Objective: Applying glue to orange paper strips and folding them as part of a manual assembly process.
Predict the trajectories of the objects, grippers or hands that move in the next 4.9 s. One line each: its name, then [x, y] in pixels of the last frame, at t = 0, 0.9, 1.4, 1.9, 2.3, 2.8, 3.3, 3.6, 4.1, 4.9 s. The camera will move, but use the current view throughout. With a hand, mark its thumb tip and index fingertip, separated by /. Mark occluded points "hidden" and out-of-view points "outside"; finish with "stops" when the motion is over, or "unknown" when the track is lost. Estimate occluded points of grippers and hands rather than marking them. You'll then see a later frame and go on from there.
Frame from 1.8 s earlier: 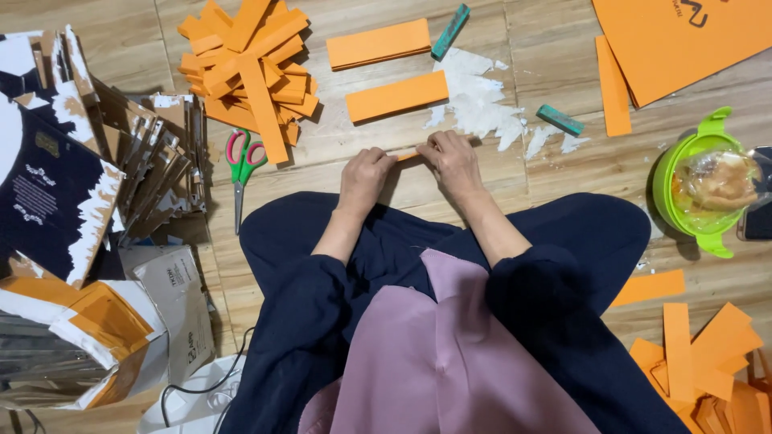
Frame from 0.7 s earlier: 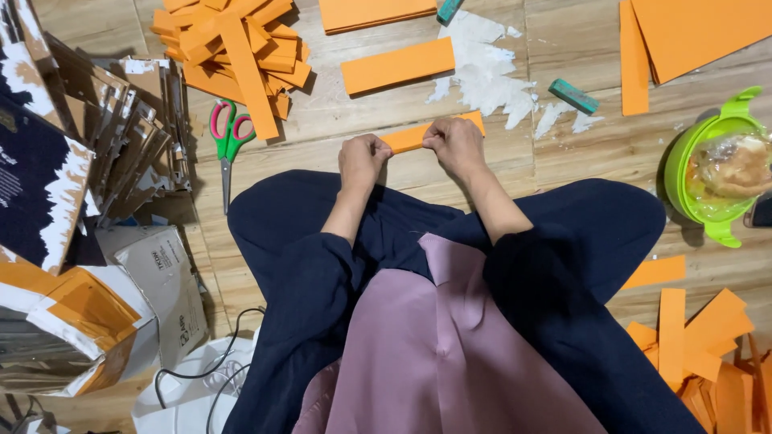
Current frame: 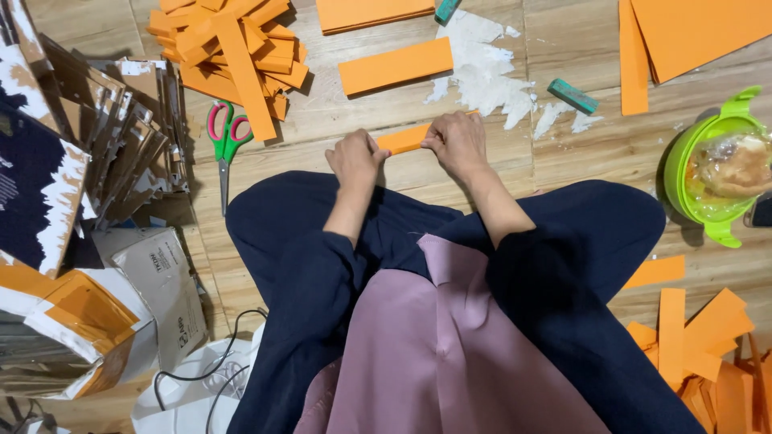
orange paper strip: [420, 136] [425, 136] [426, 135] [424, 135] [421, 137] [423, 131] [424, 133] [429, 135] [434, 150] [420, 120]
stack of orange paper strips: [396, 66] [396, 66] [396, 66] [396, 66] [396, 66] [396, 66] [396, 66] [396, 66] [397, 67] [378, 34]
left hand: [388, 155]/[371, 146] [452, 190]/[436, 140] [448, 188]/[436, 138] [448, 188]/[435, 138] [434, 187]/[431, 138] [430, 186]/[400, 141] [391, 147]/[384, 142] [386, 125]/[386, 118] [391, 87]/[405, 47] [428, 142]/[431, 94]
right hand: [424, 143]/[433, 141] [453, 137]/[457, 134] [470, 134]/[471, 133] [469, 135]/[473, 134] [429, 173]/[434, 134] [425, 175]/[460, 130] [436, 164]/[461, 130] [458, 152]/[455, 151] [444, 185]/[441, 193] [432, 161]/[437, 169]

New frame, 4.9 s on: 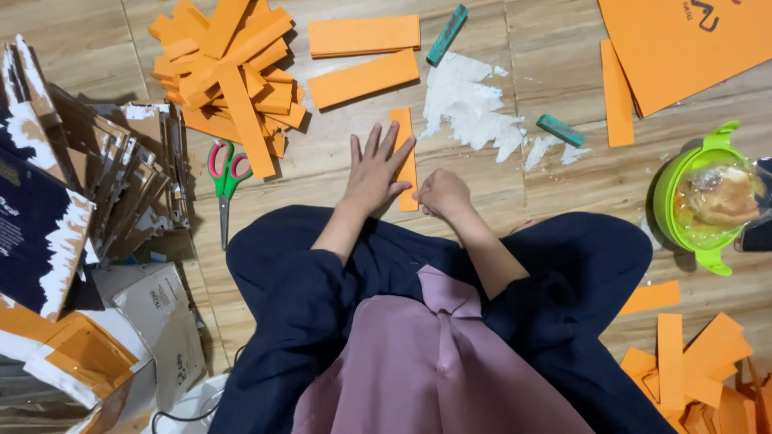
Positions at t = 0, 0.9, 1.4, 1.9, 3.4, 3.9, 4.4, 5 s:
orange paper strip: [404, 159] [403, 162] [401, 161] [400, 158] [401, 160] [402, 163] [412, 174] [410, 159]
small green block: [561, 130] [526, 129] [418, 190] [405, 105] [435, 210] [499, 188] stops
left hand: [412, 180]/[413, 136] [412, 209]/[411, 141] [411, 207]/[395, 134] [408, 205]/[392, 132] [408, 207]/[395, 133] [423, 202]/[385, 154] [364, 172]/[360, 159] [360, 176]/[355, 159]
right hand: [418, 196]/[423, 204] [516, 139]/[521, 130] [421, 190]/[417, 183] [411, 105]/[408, 98] [438, 212]/[430, 208] [428, 197]/[441, 181] [450, 161]/[449, 155] [465, 160]/[465, 133]

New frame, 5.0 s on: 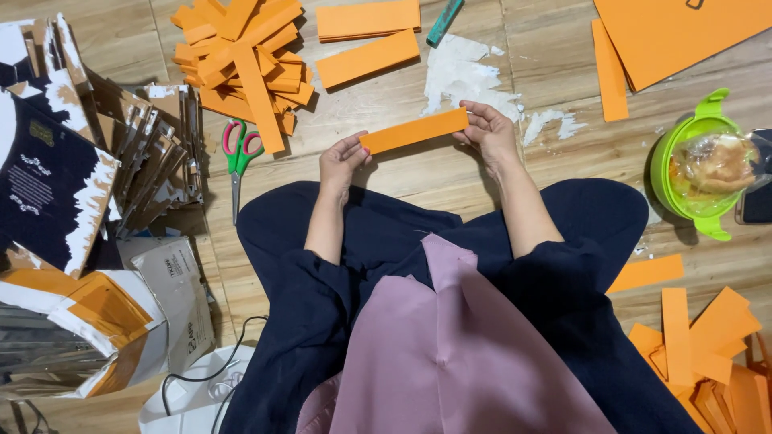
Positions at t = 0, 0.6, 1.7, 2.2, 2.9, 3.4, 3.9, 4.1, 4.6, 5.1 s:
orange paper strip: [414, 131] [414, 135] [418, 147] [419, 150] [420, 154] [423, 151] [394, 131] [387, 139] [394, 138] [394, 138]
small green block: [500, 156] [500, 156] [500, 156] [500, 156] [500, 156] [500, 156] [500, 156] [500, 156] [468, 144] [397, 131]
left hand: [366, 150]/[361, 135] [363, 146]/[357, 135] [385, 174]/[381, 167] [384, 172]/[381, 169] [383, 177]/[372, 171] [400, 162]/[397, 165] [380, 133]/[371, 92] [400, 153]/[392, 118] [399, 179]/[392, 117] [398, 179]/[385, 113]
right hand: [466, 130]/[465, 104] [460, 122]/[462, 114] [405, 167]/[405, 159] [398, 165]/[405, 161] [403, 168]/[404, 164] [418, 165]/[416, 155] [416, 158]/[418, 157] [406, 168]/[411, 168] [470, 156]/[472, 142] [403, 134]/[401, 132]

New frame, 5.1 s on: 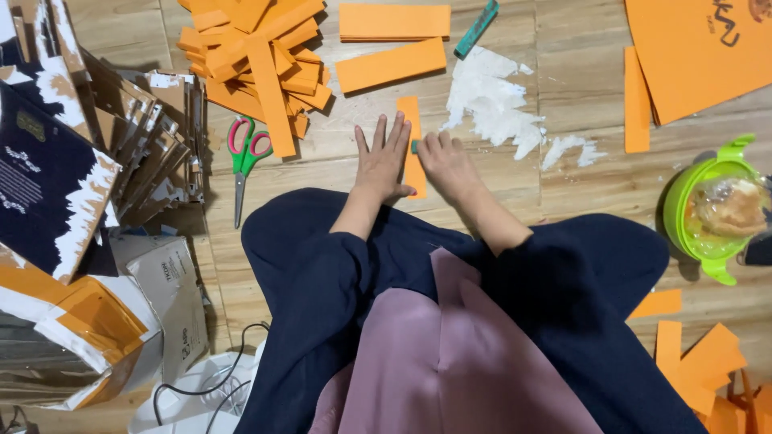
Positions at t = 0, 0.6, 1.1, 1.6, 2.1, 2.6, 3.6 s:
orange paper strip: [411, 147] [413, 147] [406, 165] [285, 69] [229, 28] stops
small green block: [423, 148] [425, 163] [518, 167] [523, 157] [526, 141] [520, 143] hidden
orange paper strip: hidden hidden hidden hidden hidden [396, 62] [440, 116]
left hand: [414, 192]/[407, 123] [413, 191]/[405, 123] [403, 151]/[409, 144] [311, 75]/[308, 49] [362, 89]/[362, 68] [363, 94]/[363, 76] [397, 118]/[397, 112]
right hand: [427, 149]/[424, 146] [432, 164]/[427, 161] [506, 179]/[522, 165] [518, 164]/[532, 154] [517, 152]/[534, 132] [511, 149]/[529, 135] [533, 101]/[484, 131]

